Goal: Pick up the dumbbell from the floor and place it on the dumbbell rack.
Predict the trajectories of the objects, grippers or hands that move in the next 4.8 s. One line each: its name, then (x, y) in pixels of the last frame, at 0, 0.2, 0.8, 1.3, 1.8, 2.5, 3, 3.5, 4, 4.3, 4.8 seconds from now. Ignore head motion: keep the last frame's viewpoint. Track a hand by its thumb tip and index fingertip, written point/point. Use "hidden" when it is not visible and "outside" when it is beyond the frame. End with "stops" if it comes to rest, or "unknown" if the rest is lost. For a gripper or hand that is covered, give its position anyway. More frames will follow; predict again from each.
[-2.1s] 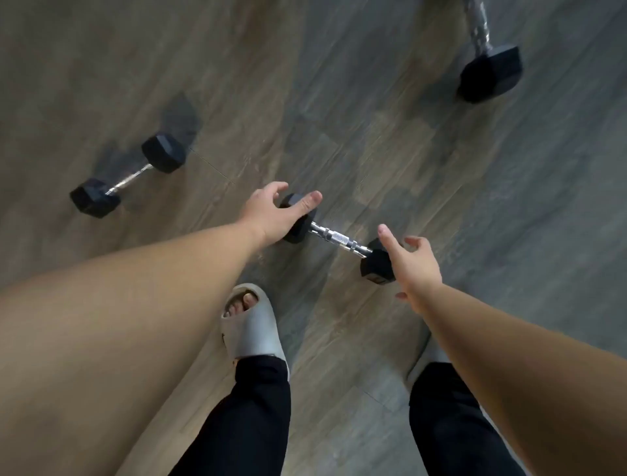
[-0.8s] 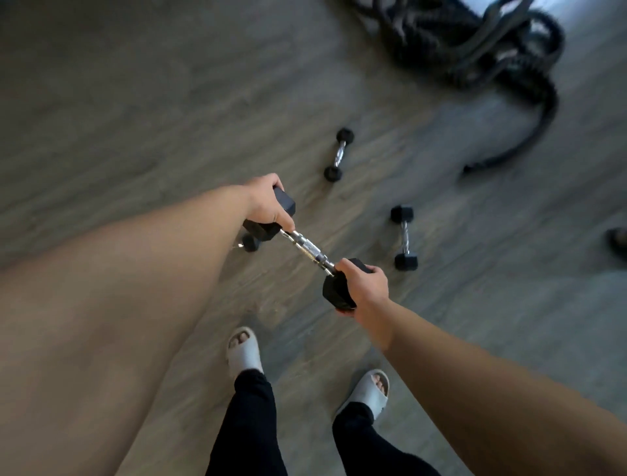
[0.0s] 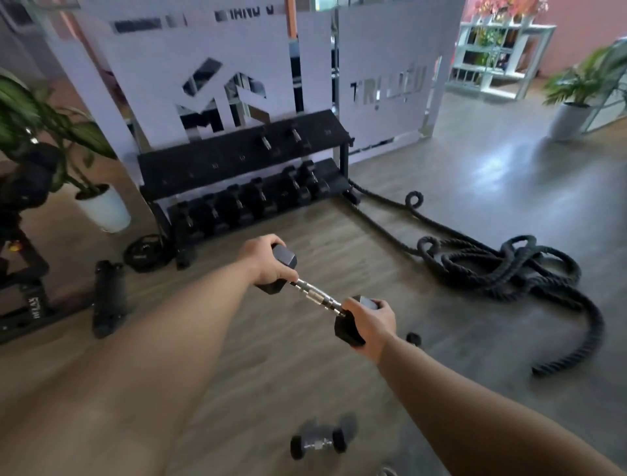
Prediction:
black hex dumbbell with chrome handle: (317, 295) (297, 252) (211, 202) (183, 169) (173, 151) (183, 126) (216, 126) (234, 132) (239, 138) (238, 136) (235, 130)
left hand: (297, 273)/(286, 248) (277, 237)/(264, 215) (198, 194)/(192, 178) (176, 166)/(173, 153) (166, 148)/(163, 138) (183, 127)/(186, 118) (214, 127)/(218, 119) (232, 135)/(237, 128) (235, 145)/(242, 139) (235, 143)/(241, 140) (258, 129)/(260, 130)
right hand: (341, 299)/(354, 296) (317, 259)/(329, 258) (234, 213)/(247, 213) (204, 185)/(215, 186) (191, 164)/(200, 165) (196, 138)/(207, 145) (226, 138)/(234, 146) (240, 148)/(249, 154) (245, 156)/(254, 160) (245, 154)/(254, 158) (269, 146)/(270, 151)

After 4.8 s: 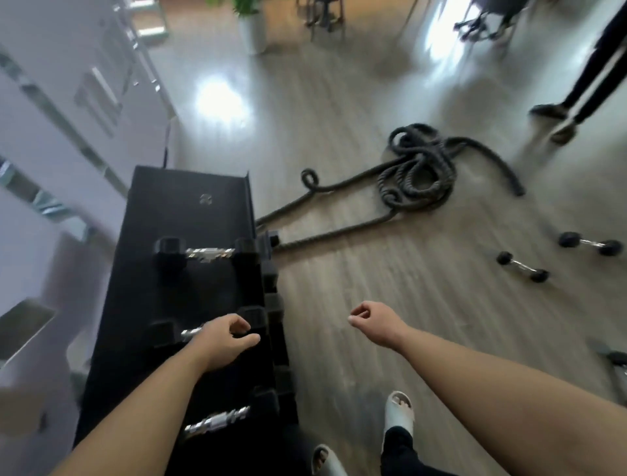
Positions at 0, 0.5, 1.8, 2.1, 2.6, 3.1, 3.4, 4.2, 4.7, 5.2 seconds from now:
small black hex dumbbell with chrome handle: (522, 267) (522, 267) (522, 267) (522, 267) (522, 267) (522, 267) (522, 267) (537, 221) (586, 143) (619, 129)
left hand: (266, 333)/(257, 327) (528, 231)/(506, 225) outside outside/(626, 148) (615, 183)/(601, 184) (542, 229)/(532, 231) (520, 251)/(503, 249) (527, 216)/(517, 214) (569, 143)/(554, 141) (591, 136)/(568, 133)
right hand: (356, 316)/(360, 317) (591, 260)/(599, 265) outside outside outside (572, 244)/(573, 251) (539, 261)/(545, 269) (549, 223)/(552, 225) (600, 146)/(606, 149) (614, 131)/(608, 133)

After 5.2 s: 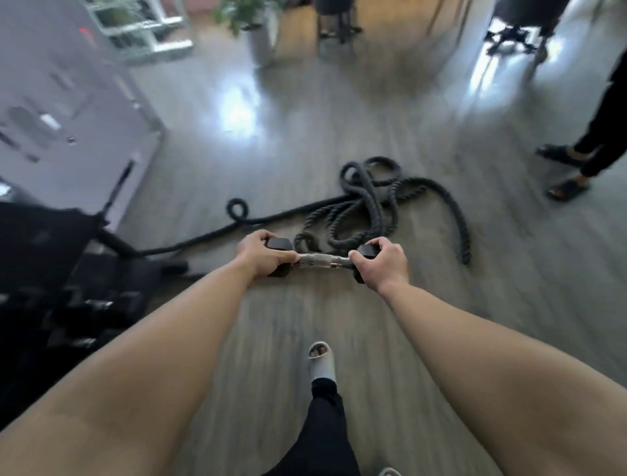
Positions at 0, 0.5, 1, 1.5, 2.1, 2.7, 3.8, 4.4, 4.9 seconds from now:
small black hex dumbbell with chrome handle: (322, 260) outside outside outside outside outside outside hidden hidden
left hand: (295, 262)/(276, 250) outside outside outside outside outside outside outside outside
right hand: (346, 255)/(361, 252) (70, 444)/(95, 429) outside outside outside outside outside outside outside

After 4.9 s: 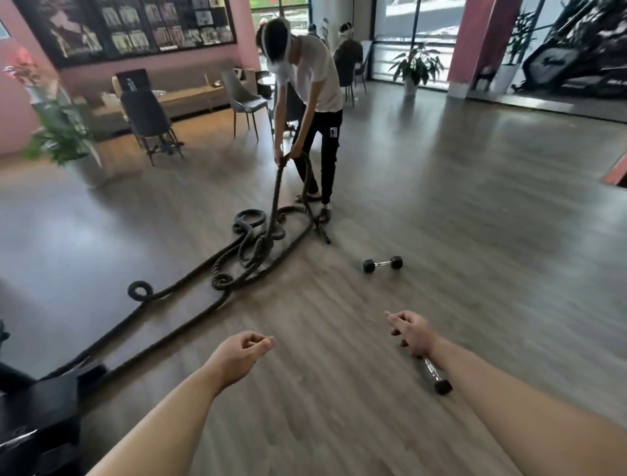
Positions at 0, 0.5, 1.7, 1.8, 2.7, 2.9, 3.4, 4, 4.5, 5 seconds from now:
black hex dumbbell with chrome handle: (382, 264) (382, 264) (382, 264) (382, 264) (382, 264) (383, 264) (375, 246) (340, 187) (290, 211) (237, 279)
left hand: (274, 340)/(269, 350) (317, 249)/(311, 261) (368, 187)/(363, 194) (367, 187)/(362, 193) (373, 248)/(363, 256) (377, 256)/(366, 263) (367, 241)/(360, 245) (332, 183)/(319, 189) (281, 207)/(266, 218) (234, 276)/(224, 300)
right hand: (384, 313)/(390, 325) (394, 250)/(398, 261) (396, 186)/(402, 193) (396, 185)/(401, 191) (386, 248)/(394, 252) (386, 257)/(394, 259) (382, 241)/(387, 241) (347, 180)/(350, 182) (296, 201)/(297, 206) (234, 258)/(230, 263)

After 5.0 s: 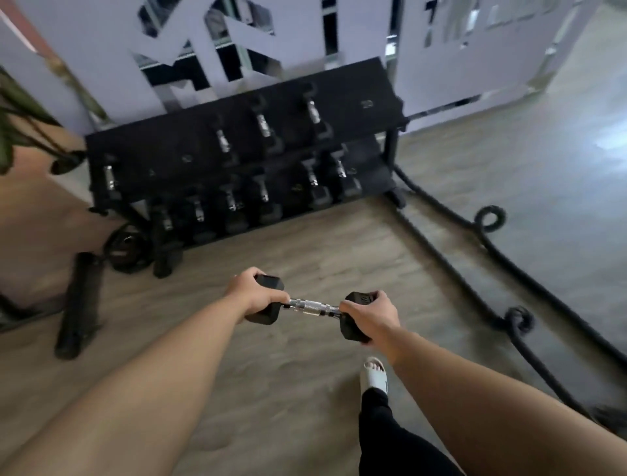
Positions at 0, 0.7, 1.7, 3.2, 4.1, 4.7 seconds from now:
black hex dumbbell with chrome handle: (312, 307) (218, 194) (169, 134) (175, 141) (153, 131) hidden
left hand: (293, 299)/(271, 284) (202, 193)/(189, 192) (164, 133)/(163, 125) (179, 144)/(192, 130) (189, 144)/(194, 144) (157, 231)/(167, 226)
right hand: (340, 305)/(358, 302) (237, 188)/(255, 188) (185, 142)/(206, 150) (181, 164)/(196, 174) (199, 175)/(202, 184) (127, 334)/(120, 339)

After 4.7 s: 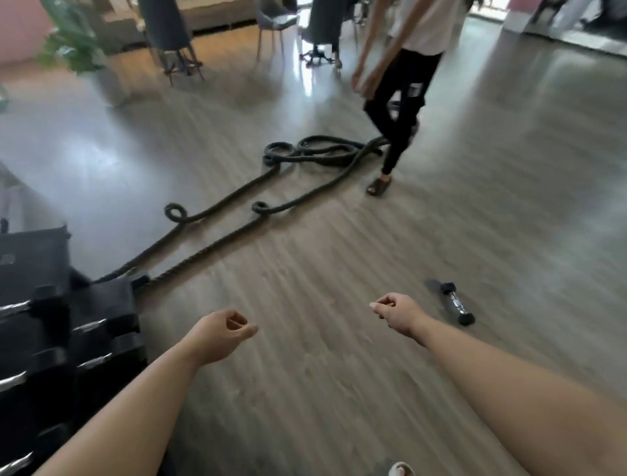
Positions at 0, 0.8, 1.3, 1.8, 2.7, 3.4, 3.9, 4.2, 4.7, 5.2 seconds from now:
small black hex dumbbell with chrome handle: (457, 303) (457, 303) (457, 303) (457, 303) (470, 269) (492, 172) (409, 205) (344, 289) outside outside
left hand: (267, 324)/(254, 328) (459, 235)/(445, 234) (481, 207)/(471, 207) (478, 248)/(469, 247) (466, 259)/(458, 255) (478, 166)/(463, 164) (405, 193)/(376, 198) (332, 292)/(295, 306) outside outside
right hand: (376, 307)/(383, 313) (546, 291)/(553, 301) (542, 248)/(545, 258) (500, 278)/(504, 289) (482, 274)/(486, 281) (505, 172)/(512, 178) (425, 201)/(428, 201) (358, 279)/(359, 272) outside/(218, 469) outside

